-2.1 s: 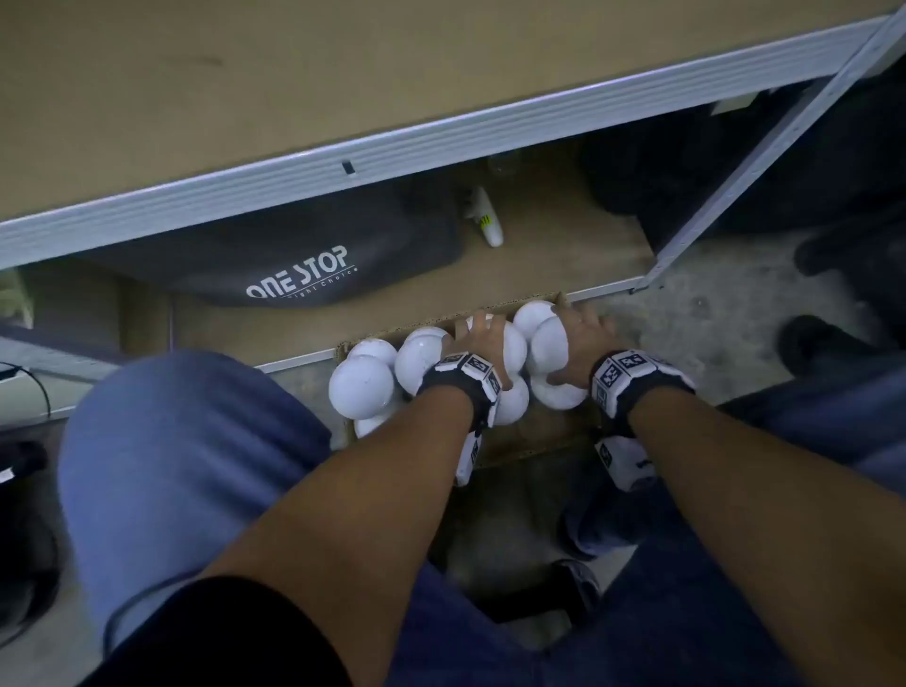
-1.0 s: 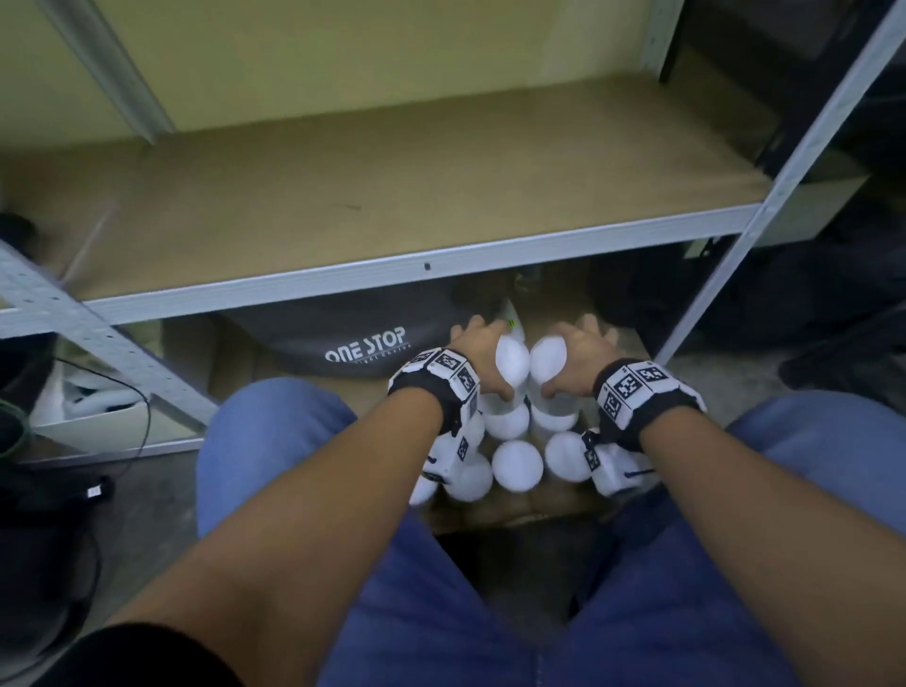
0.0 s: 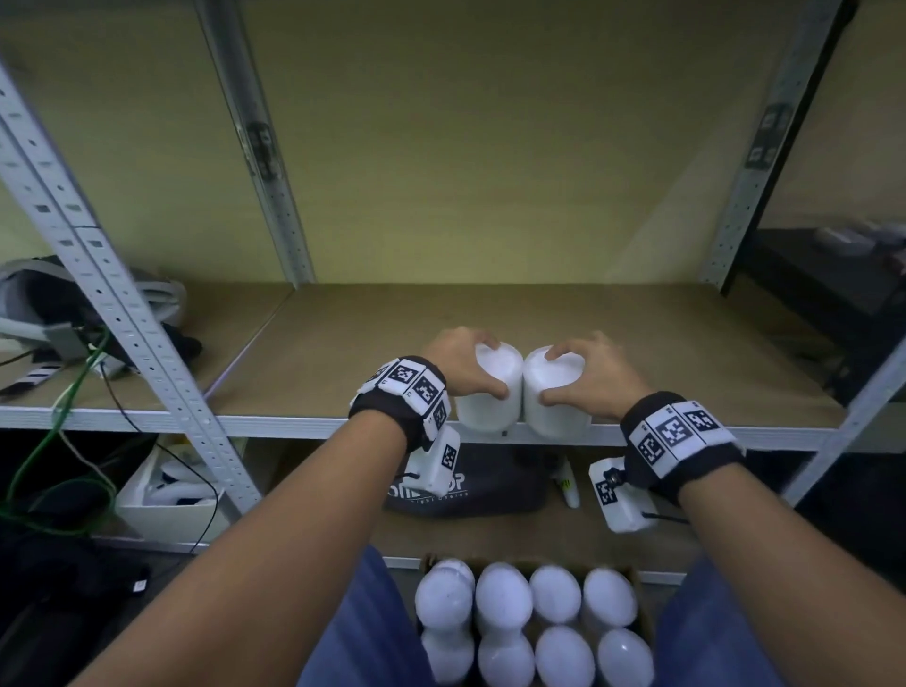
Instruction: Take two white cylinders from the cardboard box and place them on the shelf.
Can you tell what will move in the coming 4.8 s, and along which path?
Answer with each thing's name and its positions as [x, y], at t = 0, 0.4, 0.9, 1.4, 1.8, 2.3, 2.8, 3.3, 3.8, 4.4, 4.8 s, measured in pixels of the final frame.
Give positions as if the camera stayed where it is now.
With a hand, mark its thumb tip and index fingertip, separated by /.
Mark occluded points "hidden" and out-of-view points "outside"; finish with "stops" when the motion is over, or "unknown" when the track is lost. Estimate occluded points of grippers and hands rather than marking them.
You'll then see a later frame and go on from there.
white cylinder: [490, 387] [493, 386] [495, 384] [523, 366] [570, 339] [595, 306] [602, 286] [603, 278] [590, 282] stops
white cylinder: [555, 391] [554, 387] [554, 385] [576, 369] [616, 344] [634, 309] [636, 288] stops
left hand: [506, 391]/[496, 346] [509, 389]/[494, 344] [488, 382]/[492, 368] [516, 360]/[521, 348] [565, 329]/[568, 319] [591, 297]/[593, 290] [593, 276]/[597, 272] [596, 271]/[596, 262] [575, 316]/[575, 291] [537, 425]/[537, 395] [482, 527]/[481, 502]
right hand: [538, 399]/[547, 361] [541, 389]/[550, 356] [558, 387]/[554, 370] [585, 366]/[580, 351] [627, 340]/[622, 327] [647, 302]/[643, 294] [648, 281]/[644, 277] [640, 285]/[644, 260] [649, 303]/[648, 287] [582, 425]/[578, 398] [534, 515]/[534, 498]

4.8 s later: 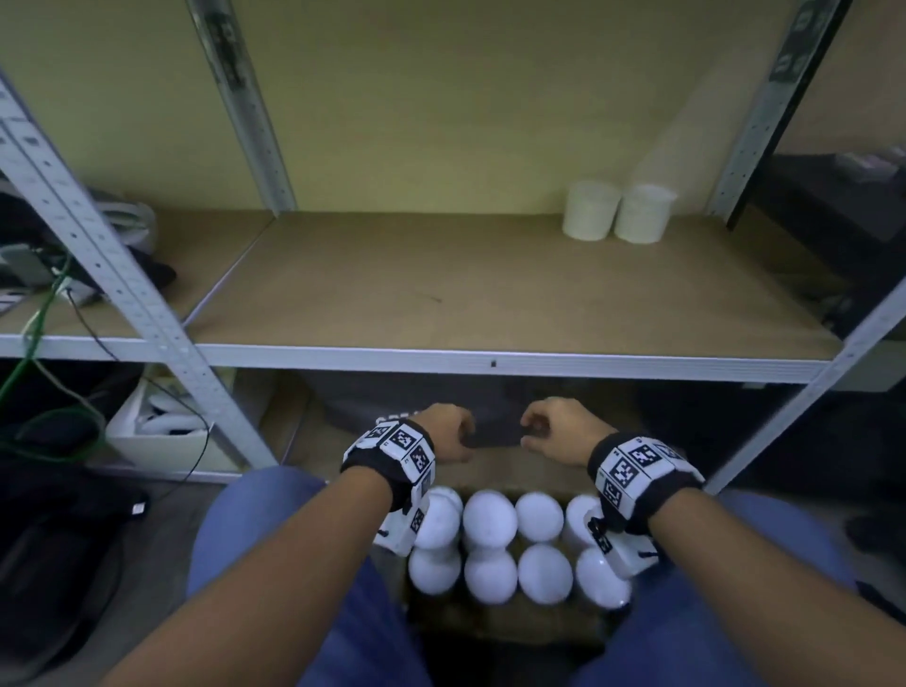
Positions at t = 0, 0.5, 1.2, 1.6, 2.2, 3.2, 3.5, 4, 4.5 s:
white cylinder: [436, 521] [449, 515] [441, 534] [456, 519] [469, 420] [482, 315] [484, 313] [486, 310] [487, 285]
white cylinder: [490, 521] [490, 519] [483, 528] [492, 519] [523, 424] [544, 313] [545, 312] [541, 310] [535, 280]
left hand: [471, 452]/[470, 430] [453, 516]/[449, 480] [453, 550]/[444, 494] [476, 541]/[458, 488] [478, 441]/[472, 379] [500, 313]/[492, 271] [505, 303]/[499, 271] [476, 295]/[498, 285] [470, 266]/[495, 259]
right hand: [522, 440]/[523, 426] [491, 520]/[498, 483] [485, 552]/[480, 493] [488, 546]/[494, 487] [517, 445]/[514, 388] [533, 315]/[540, 280] [535, 310]/[542, 276] [555, 306]/[541, 297] [551, 273]/[537, 266]

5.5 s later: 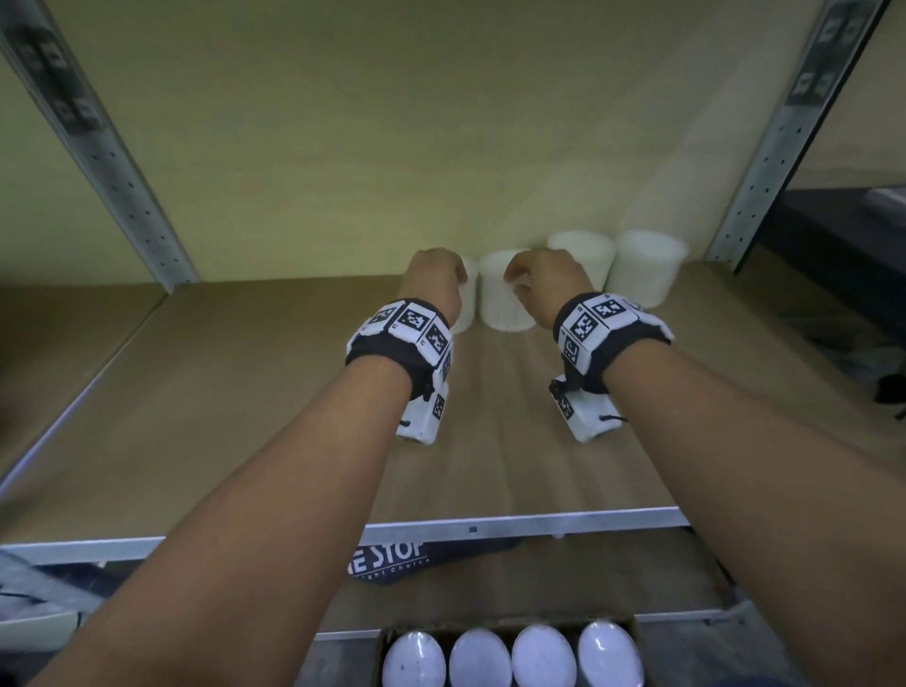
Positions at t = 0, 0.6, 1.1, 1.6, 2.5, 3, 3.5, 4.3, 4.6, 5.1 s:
white cylinder: [460, 295] [464, 274] [446, 274] stops
white cylinder: [504, 292] [505, 271] stops
white cylinder: outside outside outside outside outside outside outside [569, 669] [549, 653] [440, 504]
white cylinder: outside outside outside outside outside outside outside outside outside [563, 554]
left hand: [435, 283]/[458, 275] [445, 267]/[462, 253] [477, 297]/[473, 268] [563, 519]/[558, 466] outside outside outside outside/[566, 593] outside/[561, 538] [463, 527]/[438, 418]
right hand: [526, 280]/[508, 274] [525, 260]/[509, 254] [546, 306]/[541, 281] [634, 513]/[621, 474] outside outside outside outside/[631, 604] outside/[616, 586] [526, 537]/[523, 454]

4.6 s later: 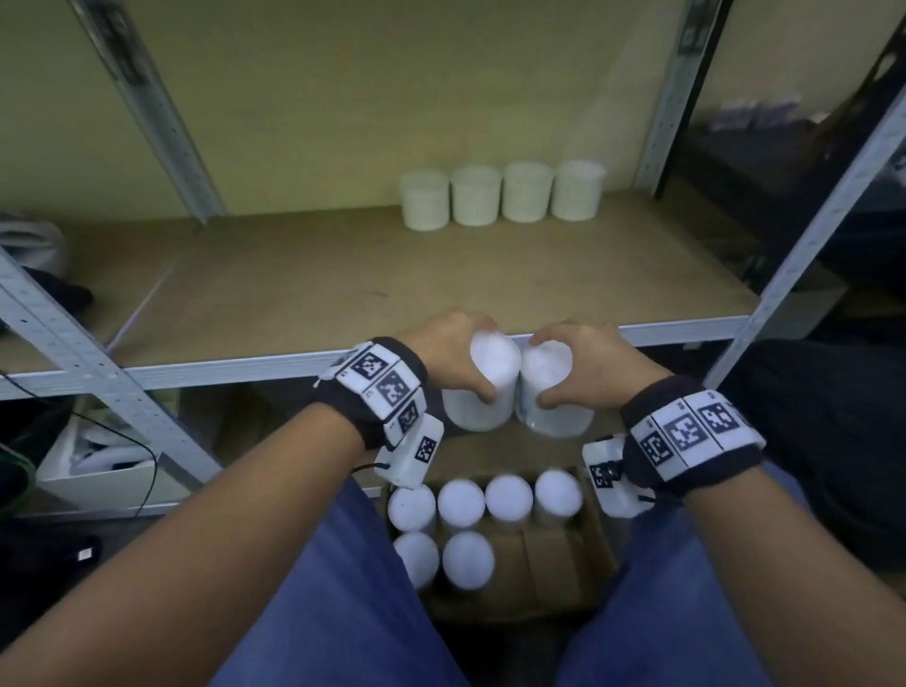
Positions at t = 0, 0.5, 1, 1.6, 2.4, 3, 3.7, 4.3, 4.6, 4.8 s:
white cylinder: [484, 380] [421, 300] [412, 300] [416, 299] [379, 273] [343, 242] [334, 213] [336, 207] [326, 207] [326, 207]
white cylinder: [552, 387] [483, 296] [470, 292] [468, 293] [426, 267] [385, 235] [369, 209] [372, 203] stops
left hand: [494, 396]/[495, 331] [432, 305]/[417, 257] [427, 303]/[406, 266] [410, 292]/[419, 281] [358, 258]/[376, 252] [319, 229]/[335, 221] [311, 196]/[326, 195] [317, 201]/[323, 183] [325, 214]/[321, 193] [331, 242]/[328, 220]
right hand: [536, 407]/[526, 350] [469, 311]/[469, 273] [453, 304]/[459, 267] [483, 287]/[469, 280] [436, 256]/[424, 250] [390, 226]/[381, 220] [372, 195]/[364, 193] [373, 204]/[366, 186] [394, 230]/[391, 210] [411, 246]/[412, 227]

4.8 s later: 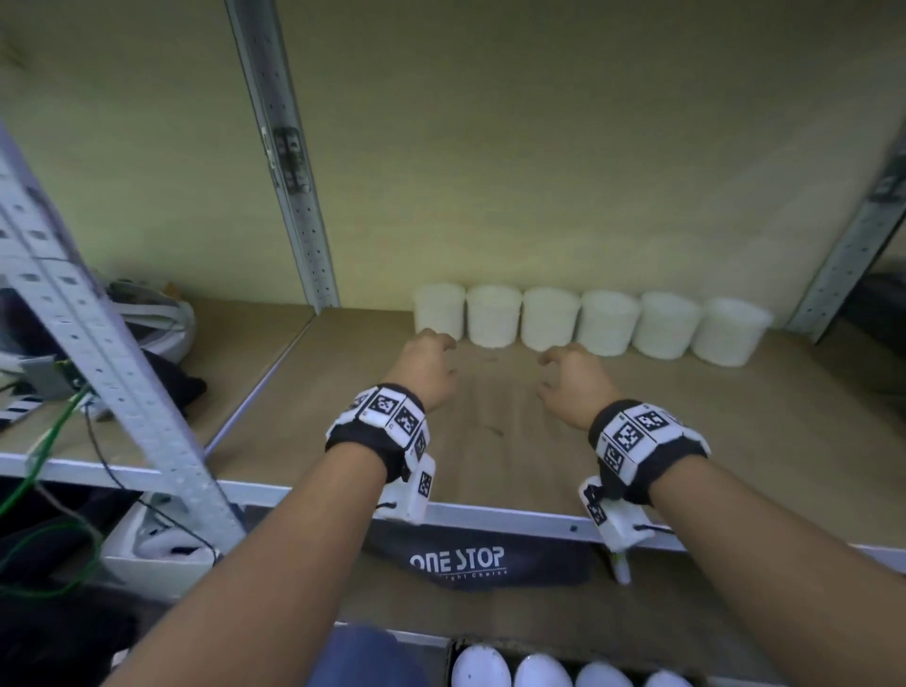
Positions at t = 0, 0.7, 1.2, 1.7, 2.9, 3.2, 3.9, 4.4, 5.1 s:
white cylinder: outside outside outside outside outside [566, 652] [608, 491] [604, 461] [628, 451]
white cylinder: outside outside outside outside outside [630, 658] [719, 520] [696, 482] [710, 466]
left hand: [455, 370]/[453, 342] [512, 551]/[504, 510] outside/[500, 646] outside outside/[522, 669] outside/[580, 621] [665, 533]/[644, 437] [653, 495]/[626, 420] [651, 465]/[656, 436]
right hand: [542, 384]/[542, 359] [564, 567]/[559, 532] outside/[555, 656] outside outside outside/[619, 604] [735, 558]/[714, 460] [698, 501]/[693, 441] [746, 479]/[720, 445]

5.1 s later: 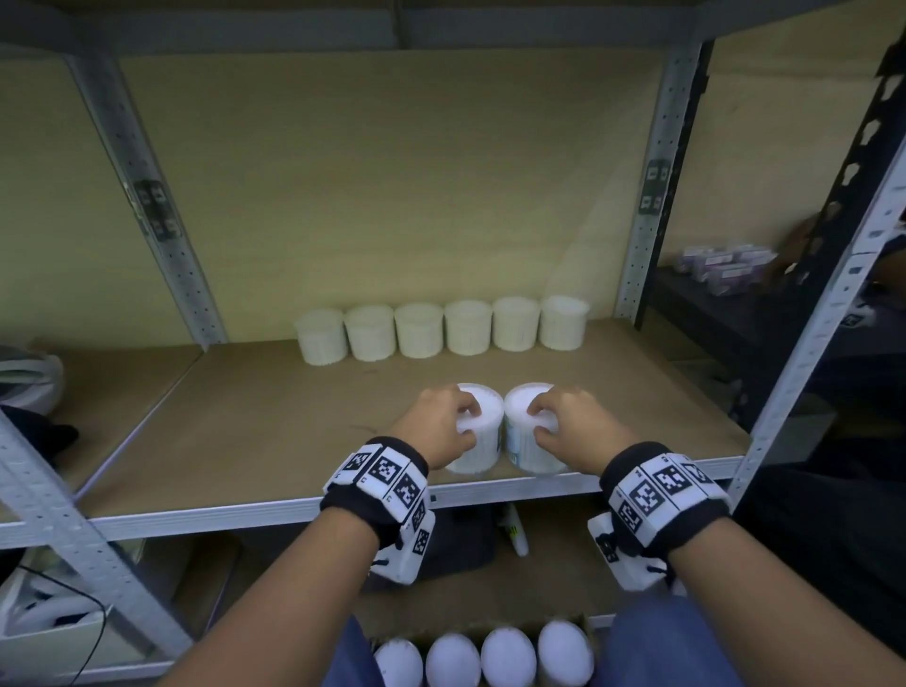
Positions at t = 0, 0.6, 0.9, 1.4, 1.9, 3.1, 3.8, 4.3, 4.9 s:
white cylinder: [476, 428] [521, 381] [531, 364] [535, 355] [529, 349] stops
white cylinder: [532, 428] [566, 381] [572, 365] [575, 353] [583, 349] stops
white cylinder: [508, 657] [508, 657] [508, 657] [508, 657] [508, 657] [508, 657] [515, 674] [518, 646] [493, 534]
white cylinder: [565, 653] [565, 653] [565, 653] [565, 653] [565, 653] [565, 653] [559, 659] [557, 644] [553, 537]
left hand: [471, 430]/[479, 408] [521, 375]/[523, 357] [530, 356]/[532, 340] [535, 345]/[538, 332] [547, 359]/[539, 331] [511, 655]/[502, 621] outside/[527, 636] [521, 670]/[521, 613] [506, 572]/[506, 487]
right hand: [538, 428]/[526, 408] [573, 373]/[569, 360] [579, 356]/[574, 343] [585, 342]/[579, 330] [576, 357]/[579, 342] [566, 661]/[566, 633] outside/[546, 627] [556, 664]/[550, 620] [540, 578]/[525, 489]

